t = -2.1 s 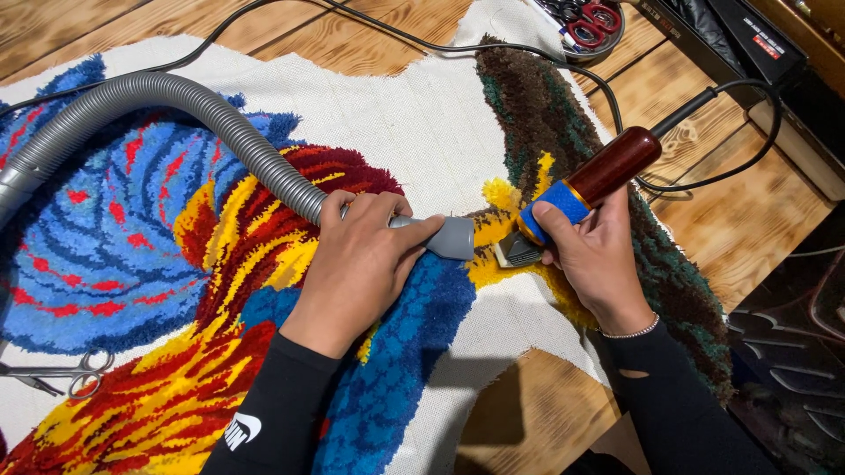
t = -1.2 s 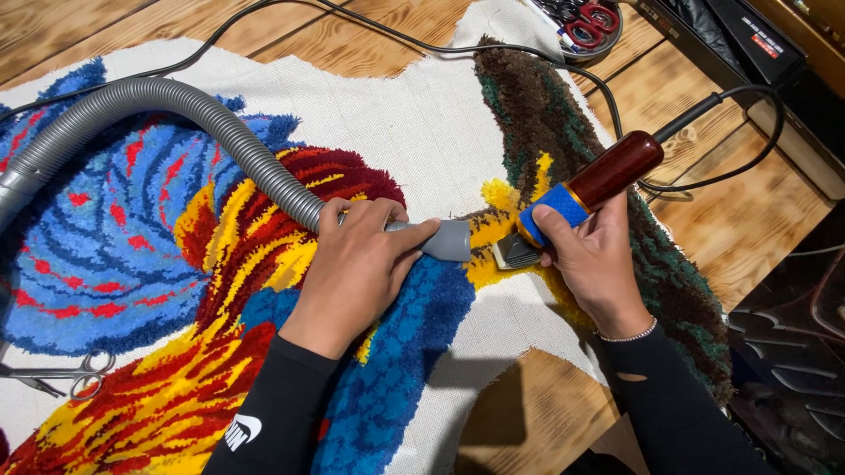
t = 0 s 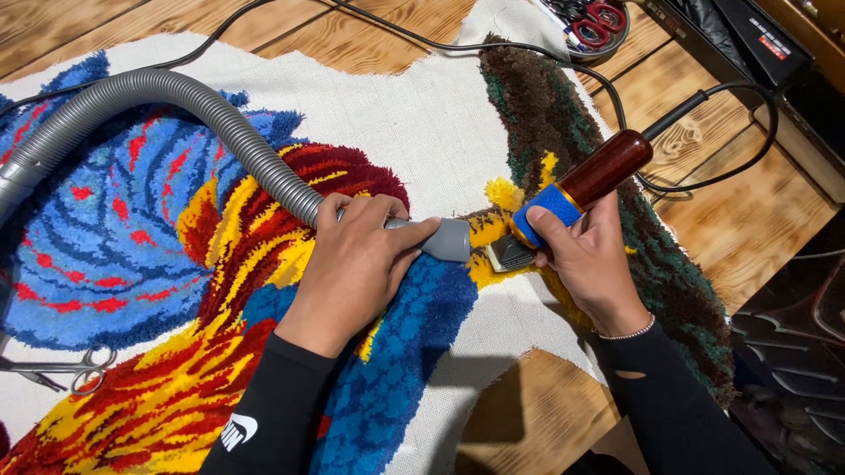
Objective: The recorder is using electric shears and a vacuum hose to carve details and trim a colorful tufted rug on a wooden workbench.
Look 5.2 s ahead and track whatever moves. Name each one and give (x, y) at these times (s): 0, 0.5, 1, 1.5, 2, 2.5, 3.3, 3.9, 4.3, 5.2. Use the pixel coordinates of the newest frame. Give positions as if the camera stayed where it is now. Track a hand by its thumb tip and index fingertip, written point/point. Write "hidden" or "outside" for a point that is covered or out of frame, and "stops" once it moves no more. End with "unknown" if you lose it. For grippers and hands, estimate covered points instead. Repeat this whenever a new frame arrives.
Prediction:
maroon electric shears with blue grip: (581, 190) (589, 188) (570, 193) (584, 193) (586, 192) (582, 192) (569, 189) (572, 189) (562, 193) (557, 190)
right hand: (536, 208)/(566, 172) (541, 207)/(580, 165) (529, 212)/(557, 177) (538, 210)/(572, 173) (539, 211)/(574, 176) (531, 207)/(571, 175) (524, 206)/(556, 178) (527, 208)/(559, 175) (519, 212)/(546, 183) (514, 212)/(541, 179)

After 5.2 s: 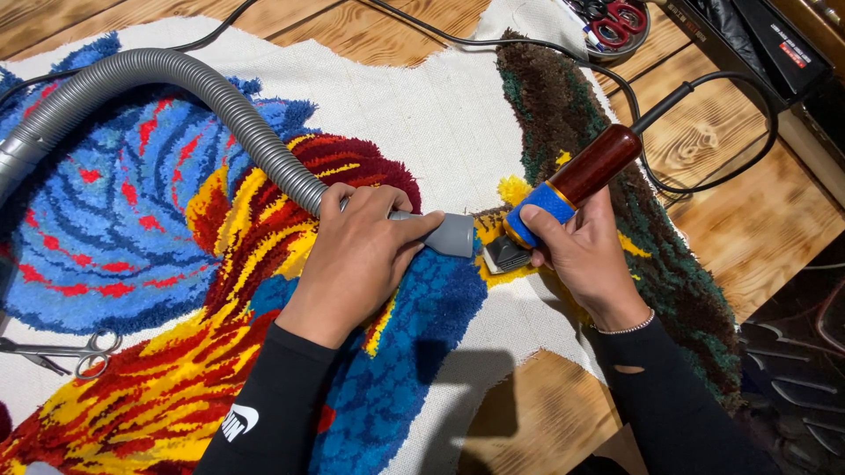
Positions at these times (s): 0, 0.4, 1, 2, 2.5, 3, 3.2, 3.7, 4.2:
maroon electric shears with blue grip: (573, 189) (585, 186) (567, 190) (653, 193) (652, 198) (603, 215) (597, 214) (601, 214) (584, 216)
gray ribbed vacuum hose with nozzle: (228, 104) (226, 105) (227, 103) (235, 119) (239, 123) (215, 122) stops
left hand: (418, 244)/(439, 220) (413, 248)/(433, 220) (417, 246)/(438, 219) (441, 251)/(459, 222) (439, 253)/(470, 218) (411, 242)/(432, 206) (414, 245)/(430, 208) (416, 248)/(427, 213) (408, 245)/(419, 208)
right hand: (528, 209)/(557, 177) (539, 208)/(570, 169) (523, 220)/(552, 181) (611, 188)/(626, 184) (609, 196)/(638, 174) (549, 229)/(595, 195) (543, 231)/(586, 194) (550, 228)/(593, 191) (535, 233)/(576, 194)

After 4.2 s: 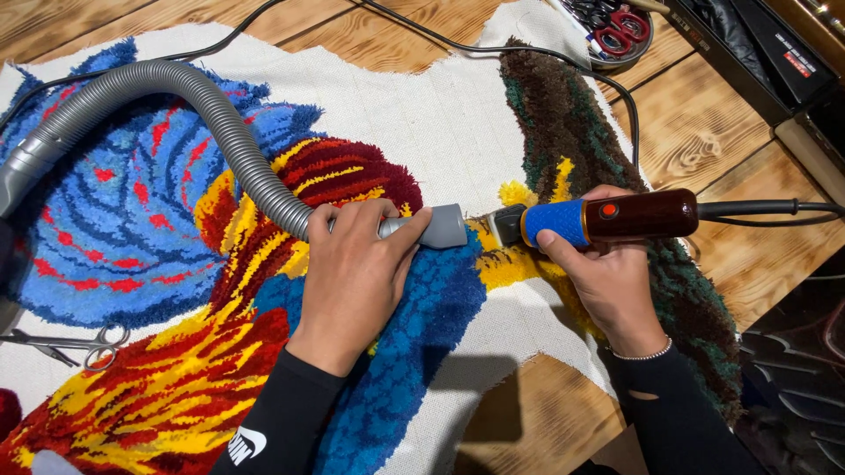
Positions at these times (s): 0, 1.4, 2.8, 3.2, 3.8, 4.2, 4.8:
maroon electric shears with blue grip: (591, 220) (590, 204) (673, 207) (643, 216) (624, 218) (615, 248) (617, 269)
gray ribbed vacuum hose with nozzle: (223, 121) (225, 127) (231, 128) (204, 134) (206, 158) (192, 165) (217, 190)
left hand: (415, 247)/(426, 211) (413, 249)/(424, 213) (456, 239)/(482, 206) (385, 270)/(411, 243) (400, 305)/(425, 276) (405, 302)/(419, 269) (423, 332)/(424, 290)
right hand: (542, 237)/(584, 198) (540, 215)/(557, 206) (654, 191)/(651, 194) (631, 199)/(627, 199) (610, 202)/(613, 205) (577, 252)/(591, 240) (584, 282)/(618, 246)

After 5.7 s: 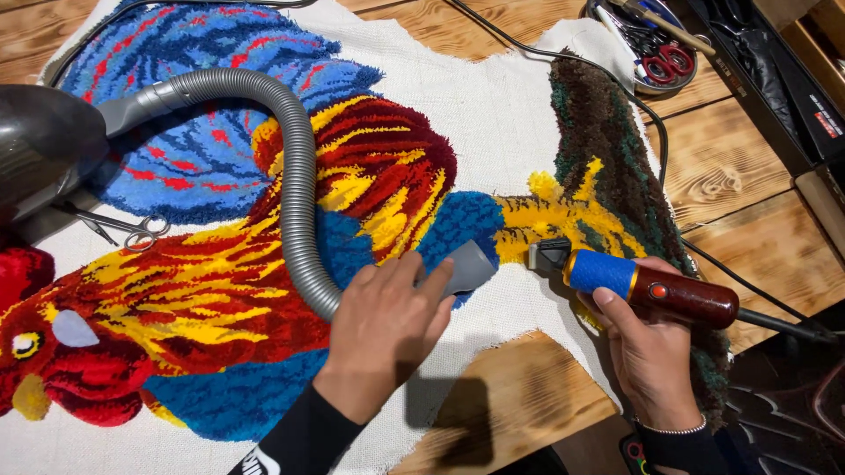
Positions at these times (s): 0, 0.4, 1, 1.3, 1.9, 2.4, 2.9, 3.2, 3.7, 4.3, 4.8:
maroon electric shears with blue grip: (634, 282) (613, 245) (623, 188) (609, 213) (603, 220) (616, 222) (600, 229) (615, 224) (595, 230) (607, 220) (590, 223)
gray ribbed vacuum hose with nozzle: (294, 127) (291, 113) (289, 107) (291, 108) (296, 106) (298, 109) (301, 107) (303, 106) (301, 104) (303, 98) (306, 96)
left hand: (450, 306)/(445, 268) (429, 305)/(428, 265) (425, 293)/(423, 256) (430, 299)/(428, 261) (434, 308)/(439, 272) (437, 312)/(440, 274) (434, 308)/(442, 272) (431, 309)/(442, 274) (428, 306)/(441, 273) (427, 300)/(437, 263) (427, 298)/(440, 263)
right hand: (600, 296)/(636, 259) (586, 261)/(604, 227) (635, 188)/(602, 203) (580, 216)/(582, 226) (575, 221)/(568, 230) (592, 220)/(586, 223) (574, 229)/(572, 230) (591, 219)/(582, 228) (570, 227)/(570, 237) (575, 214)/(577, 220) (561, 218)/(571, 219)

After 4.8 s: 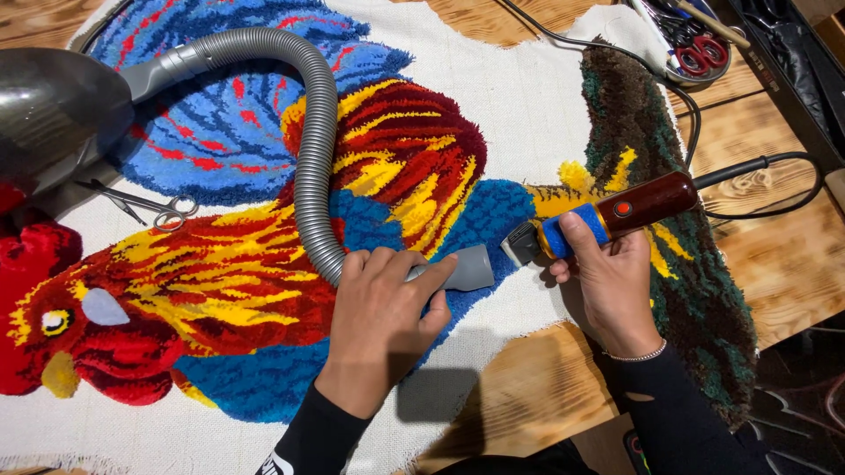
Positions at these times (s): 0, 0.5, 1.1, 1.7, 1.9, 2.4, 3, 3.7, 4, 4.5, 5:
maroon electric shears with blue grip: (601, 220) (614, 218) (598, 221) (628, 196) (622, 204) (610, 210) (597, 209) (565, 220) (585, 206) (565, 219) (574, 196)
gray ribbed vacuum hose with nozzle: (321, 92) (316, 90) (314, 89) (320, 89) (316, 84) (312, 80) (294, 72) (296, 80) stops
left hand: (437, 294)/(451, 259) (432, 290)/(441, 256) (431, 291)/(441, 256) (442, 286)/(457, 252) (429, 281)/(445, 243) (423, 277)/(437, 239) (393, 270)/(412, 234) (403, 284)/(421, 252) (389, 285)/(405, 254) (396, 288)/(415, 254) (393, 288)/(413, 254)
right hand: (572, 215)/(582, 216) (582, 211)/(584, 219) (565, 218)/(573, 220) (598, 190)/(605, 193) (588, 202)/(603, 203) (579, 206)/(593, 207) (564, 210)/(582, 206) (533, 229)/(553, 219) (554, 210)/(576, 202) (532, 227)/(554, 217) (540, 198)/(564, 192)

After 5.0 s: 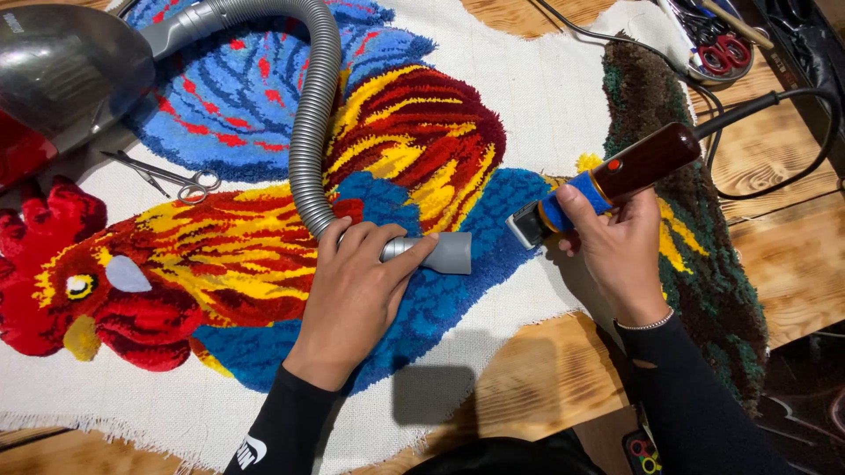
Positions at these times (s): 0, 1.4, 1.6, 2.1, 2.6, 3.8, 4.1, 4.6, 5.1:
maroon electric shears with blue grip: (601, 187) (567, 211) (556, 219) (636, 207) (625, 215) (648, 216) (660, 220) (652, 230) (645, 229)
gray ribbed vacuum hose with nozzle: (323, 58) (318, 54) (317, 54) (323, 65) (329, 67) (328, 73) stops
left hand: (412, 273)/(434, 239) (397, 269)/(421, 235) (394, 269)/(421, 233) (416, 279)/(444, 246) (422, 282)/(452, 247) (437, 286)/(456, 251) stops
right hand: (565, 188)/(590, 184) (530, 216)/(555, 205) (521, 228)/(543, 213) (605, 203)/(612, 208) (598, 213)/(605, 215) (627, 216)/(634, 214) (641, 221)/(633, 219) (627, 228)/(628, 225) (622, 229)/(620, 228)

